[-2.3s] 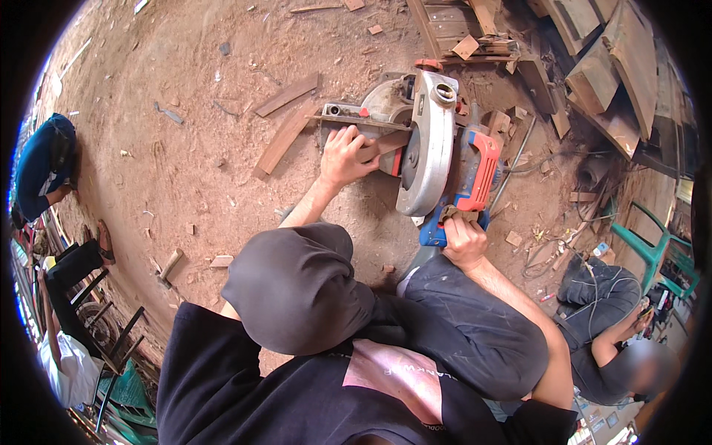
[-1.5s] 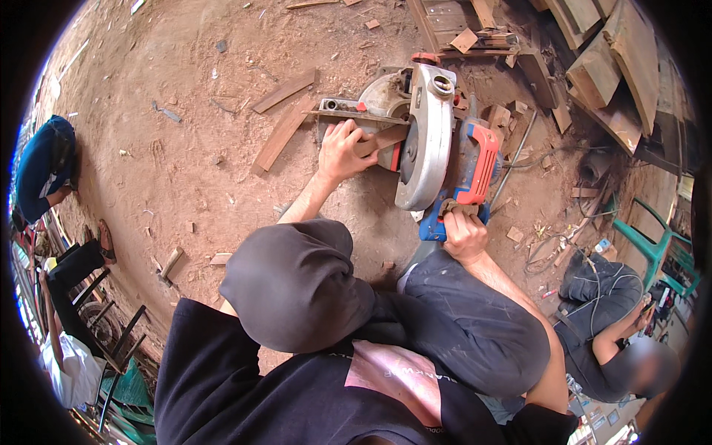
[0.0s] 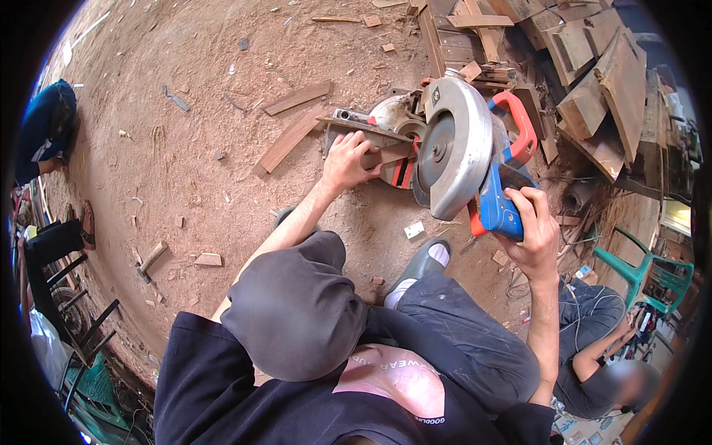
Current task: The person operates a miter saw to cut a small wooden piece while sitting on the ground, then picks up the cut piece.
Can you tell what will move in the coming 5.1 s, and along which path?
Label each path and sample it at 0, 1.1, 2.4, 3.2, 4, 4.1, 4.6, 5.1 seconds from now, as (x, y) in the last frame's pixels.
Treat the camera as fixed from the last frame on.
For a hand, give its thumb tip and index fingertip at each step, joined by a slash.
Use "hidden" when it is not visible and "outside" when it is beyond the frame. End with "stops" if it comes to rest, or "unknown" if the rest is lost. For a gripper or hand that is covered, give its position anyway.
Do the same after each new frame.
small brown wooden strip: (379, 157) (377, 156) (348, 177) (355, 186) (332, 175) (331, 174) (344, 164) (352, 170)
left hand: (377, 165)/(371, 152) (375, 166)/(368, 153) (346, 190)/(343, 169) (350, 189)/(353, 182) (316, 151)/(336, 160) (314, 148)/(339, 155) (336, 161)/(342, 157) (349, 185)/(347, 191)
right hand: (495, 227)/(508, 193) (506, 212)/(514, 186) stops

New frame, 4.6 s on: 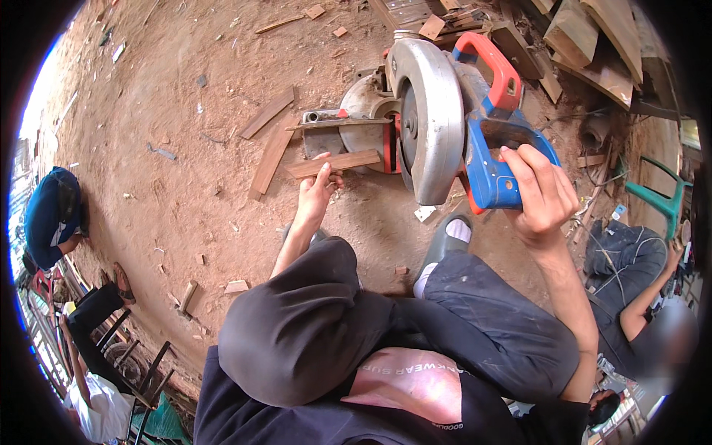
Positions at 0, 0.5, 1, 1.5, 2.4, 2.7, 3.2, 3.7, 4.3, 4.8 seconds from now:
miter saw with silver guard and blue-orange handle: (449, 123) (450, 123) (450, 122) (451, 121) (457, 116) (456, 116) (459, 126) (447, 136) stops
small brown wooden strip: (334, 164) (343, 167) (349, 189) (351, 195) (370, 147) stops
left hand: (323, 164)/(330, 157) (342, 184)/(346, 189) (345, 205)/(355, 180) (349, 195)/(351, 186) (369, 162)/(370, 136) (373, 160)/(370, 138) stops
right hand: (513, 180)/(508, 147) (510, 181)/(508, 148) (514, 179)/(510, 148) (517, 179)/(512, 147) (518, 182)/(516, 147) (502, 221)/(499, 165) (477, 231)/(504, 183) (471, 224)/(470, 202) (466, 218)/(463, 202) (463, 226)/(465, 201)

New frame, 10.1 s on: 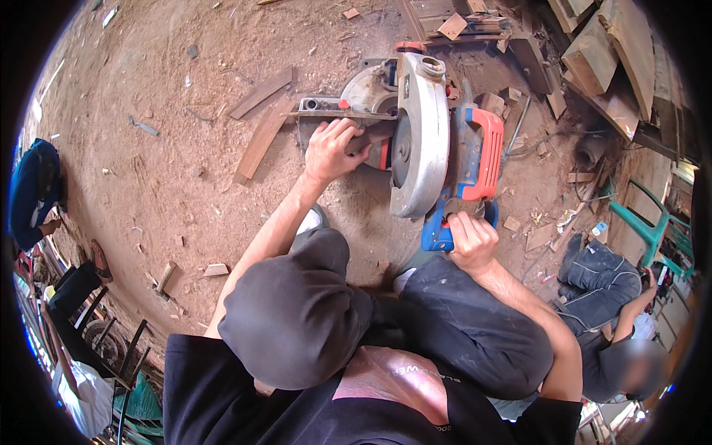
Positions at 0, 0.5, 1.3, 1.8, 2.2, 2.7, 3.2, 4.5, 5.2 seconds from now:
miter saw with silver guard and blue-orange handle: (441, 144) (443, 143) (441, 144) (440, 144) (439, 144) (439, 144) (436, 142) (465, 131) (467, 132)
small brown wooden strip: (364, 138) (365, 137) (365, 137) (365, 137) (365, 136) (365, 136) (364, 135) (363, 139) (386, 193)
right hand: (453, 229)/(452, 219) (453, 229)/(453, 219) (452, 227)/(450, 219) (450, 226)/(450, 219) (450, 226)/(449, 218) (447, 228)/(448, 217) (445, 225)/(446, 216) (495, 229)/(513, 180) (497, 221)/(515, 180)

